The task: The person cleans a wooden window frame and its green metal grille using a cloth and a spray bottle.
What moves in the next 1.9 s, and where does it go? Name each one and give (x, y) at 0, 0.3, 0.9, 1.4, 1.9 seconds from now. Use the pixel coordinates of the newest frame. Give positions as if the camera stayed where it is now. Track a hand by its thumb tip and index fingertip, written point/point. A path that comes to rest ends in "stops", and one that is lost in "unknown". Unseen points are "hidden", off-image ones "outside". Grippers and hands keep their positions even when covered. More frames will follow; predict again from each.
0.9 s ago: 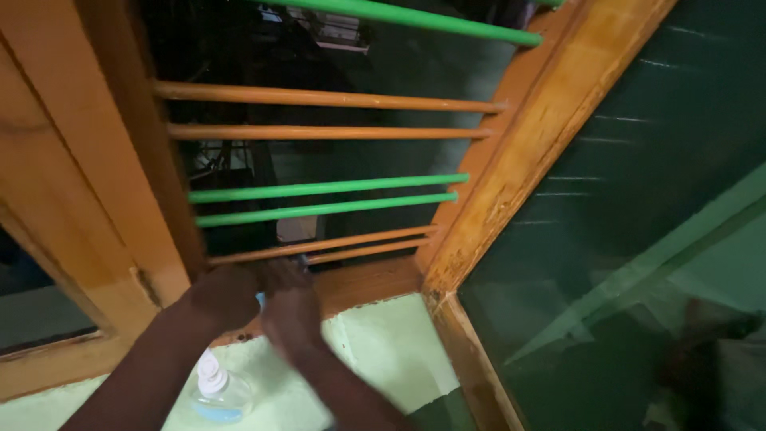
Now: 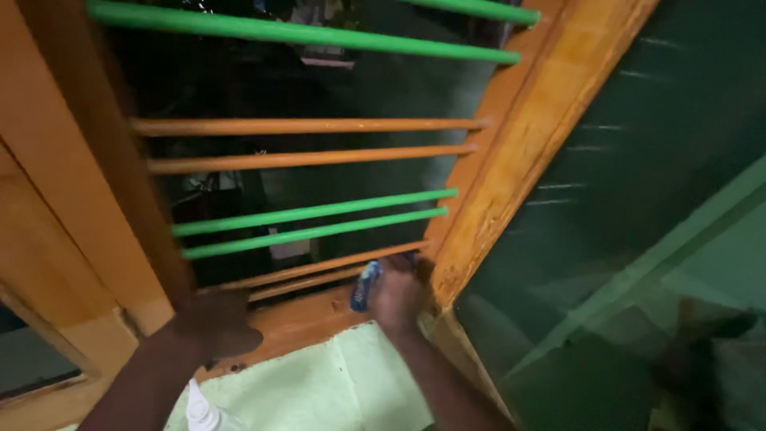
blue patterned cloth: (373, 280) (253, 307) (272, 300) (341, 283) (383, 279)
left hand: (244, 337)/(235, 325) (244, 340)/(239, 318) (240, 345)/(239, 317) (250, 342)/(240, 309) (255, 340)/(244, 324)
right hand: (375, 276)/(372, 260) (258, 335)/(247, 306) (242, 323)/(243, 305) (345, 286)/(346, 266) (381, 281)/(379, 260)

